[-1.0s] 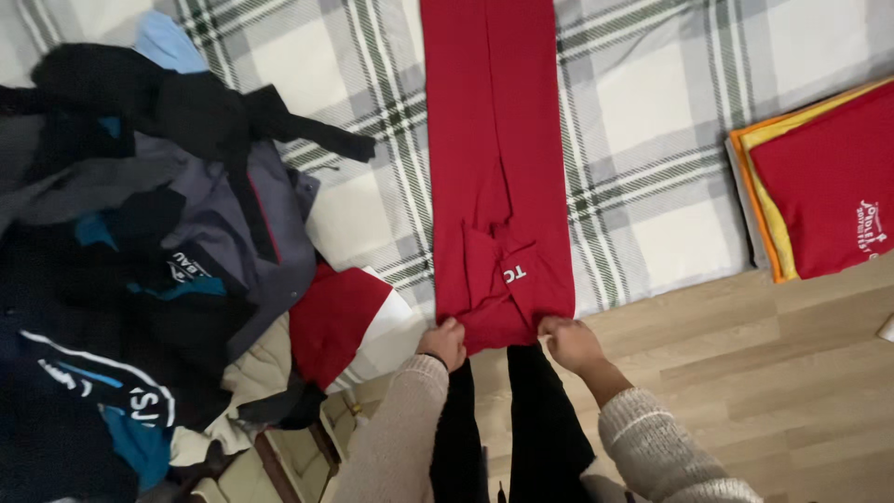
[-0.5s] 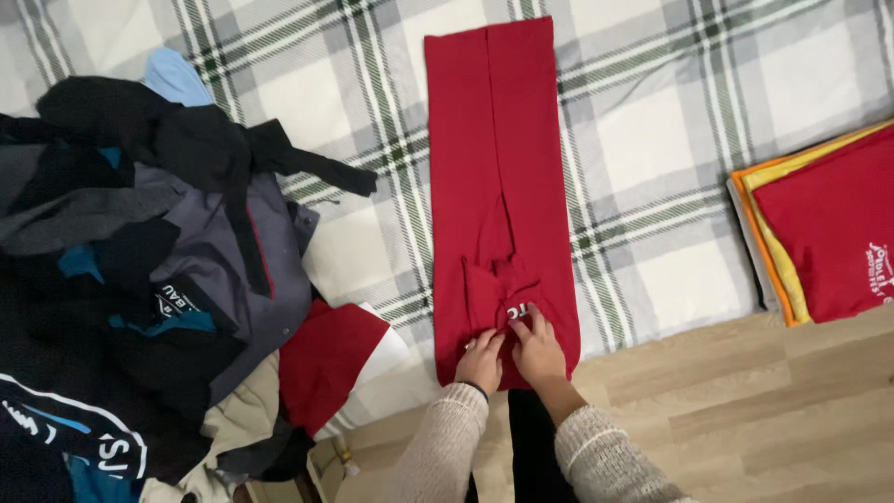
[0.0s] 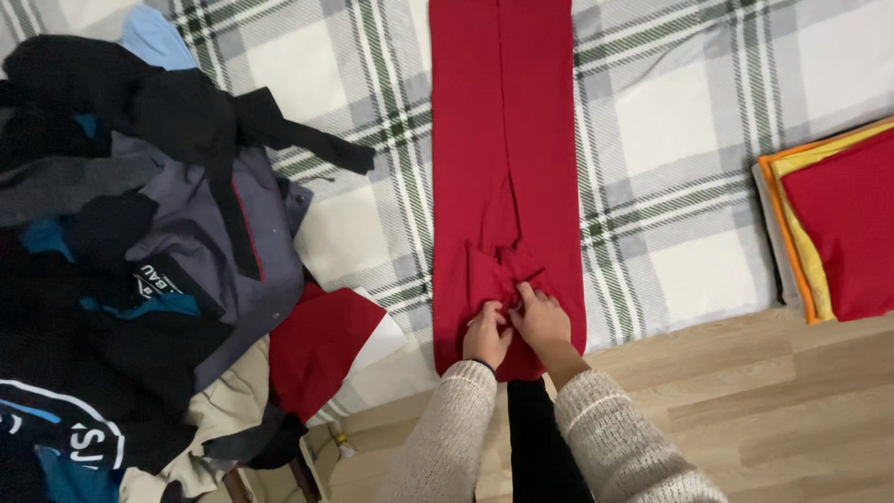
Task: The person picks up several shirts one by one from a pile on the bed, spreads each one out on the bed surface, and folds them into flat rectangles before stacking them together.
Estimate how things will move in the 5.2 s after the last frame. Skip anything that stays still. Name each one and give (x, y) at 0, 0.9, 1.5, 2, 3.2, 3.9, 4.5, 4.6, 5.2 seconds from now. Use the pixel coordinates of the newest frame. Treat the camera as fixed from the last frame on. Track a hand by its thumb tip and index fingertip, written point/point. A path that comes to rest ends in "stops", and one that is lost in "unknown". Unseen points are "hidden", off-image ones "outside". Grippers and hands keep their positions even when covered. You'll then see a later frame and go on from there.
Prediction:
red T-shirt with phoenix print: (504, 182) (512, 205) (504, 208) (508, 213) (514, 203) (503, 185) (516, 194) (531, 203) (833, 279)
left hand: (510, 330)/(500, 307) (526, 330)/(524, 325) (477, 327)/(479, 329) (455, 343)/(451, 326) (458, 203)/(465, 206) (442, 263)/(429, 262) (454, 227)/(451, 220) (470, 214)/(467, 205) (854, 171)/(857, 148)
right hand: (511, 312)/(519, 284) (652, 338)/(655, 312) (504, 383)/(489, 355) (553, 347)/(532, 332) (575, 205)/(576, 186) (570, 254)/(587, 252) (591, 246)/(589, 250) (612, 248)/(607, 251) outside

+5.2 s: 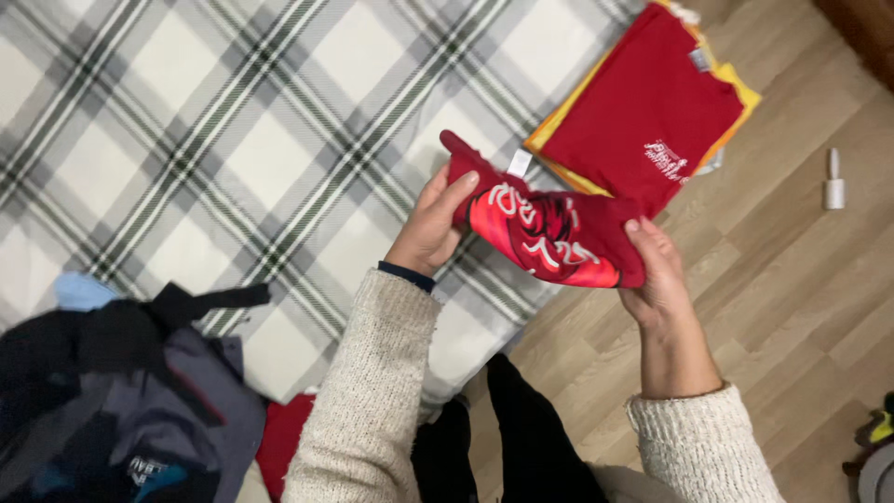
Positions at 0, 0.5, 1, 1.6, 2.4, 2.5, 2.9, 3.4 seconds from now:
red T-shirt with phoenix print: (548, 229) (682, 151) (796, 43) (635, 113) (638, 127) (635, 131) (652, 115) (652, 115)
left hand: (474, 176)/(475, 157) (638, 82)/(634, 66) outside (534, 147)/(529, 149) (526, 155)/(522, 156) (523, 157)/(519, 158) (590, 151)/(582, 124) (579, 187)/(592, 153)
right hand: (621, 217)/(614, 206) (794, 157)/(787, 154) outside (660, 211)/(675, 192) (660, 231)/(685, 208) (648, 235)/(674, 212) (634, 178)/(655, 145) (626, 190)/(643, 155)

